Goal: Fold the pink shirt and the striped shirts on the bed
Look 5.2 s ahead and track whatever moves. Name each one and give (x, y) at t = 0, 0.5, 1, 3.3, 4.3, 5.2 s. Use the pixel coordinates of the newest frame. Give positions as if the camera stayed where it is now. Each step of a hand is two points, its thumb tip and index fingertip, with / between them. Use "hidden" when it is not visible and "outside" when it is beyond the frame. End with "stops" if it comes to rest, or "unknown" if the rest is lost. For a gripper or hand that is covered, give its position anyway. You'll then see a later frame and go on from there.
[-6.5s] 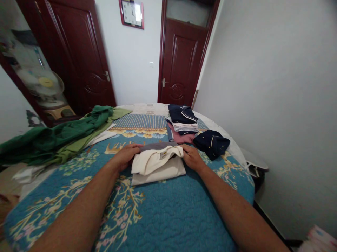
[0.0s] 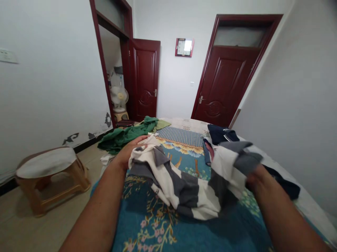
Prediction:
gray and white striped shirt: (187, 185) (157, 153) (138, 133) stops
navy dotted shirt with piping: (283, 183) (283, 183) (283, 183) (209, 174) (201, 173) (197, 171)

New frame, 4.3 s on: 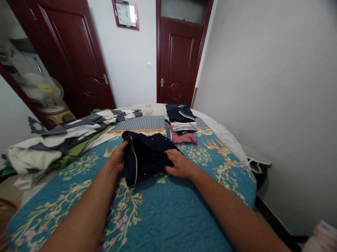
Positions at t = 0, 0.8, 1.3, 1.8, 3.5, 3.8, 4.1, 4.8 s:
navy dotted shirt with piping: (147, 154) (144, 154) (146, 155) (154, 150) (159, 159) (156, 159) (160, 163) hidden
left hand: (133, 140)/(139, 142) (131, 139)/(137, 141) (127, 142)/(131, 142) (122, 145)/(122, 141) unknown
right hand: (166, 168)/(162, 158) (170, 160)/(162, 156) (173, 147)/(170, 149) (200, 139)/(201, 132) (205, 145)/(206, 134) (200, 147)/(197, 142) (205, 141)/(203, 139) (139, 106)/(145, 96)

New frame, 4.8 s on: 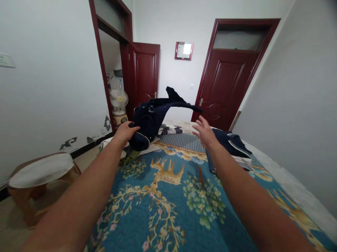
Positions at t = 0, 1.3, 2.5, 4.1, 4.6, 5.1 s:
navy polo with white trim: (232, 143) (232, 143) (193, 171) (198, 172) (205, 167) (192, 167)
right hand: (193, 127)/(199, 118) (222, 156)/(223, 145) (219, 167)/(209, 163) (209, 199)/(205, 182) (259, 172)/(257, 172) (224, 181)/(230, 167)

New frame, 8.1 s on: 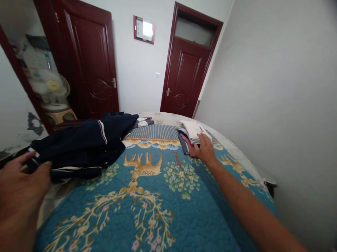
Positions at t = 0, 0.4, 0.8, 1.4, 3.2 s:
pale pink shirt with dark label: (195, 130) (197, 131) (198, 129) (175, 164) (178, 169)
right hand: (196, 144)/(196, 135) (197, 138)/(198, 137) (201, 140)/(197, 136) (192, 161)/(188, 157) (194, 162)/(192, 156)

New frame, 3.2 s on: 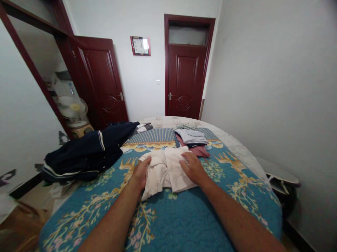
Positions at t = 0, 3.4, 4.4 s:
pale pink shirt with dark label: (166, 169) (75, 150) (93, 151)
left hand: (155, 158)/(157, 155) (67, 157)/(63, 152) (99, 169)/(106, 165)
right hand: (182, 162)/(181, 156) (152, 159)/(149, 150) (158, 172)/(154, 169)

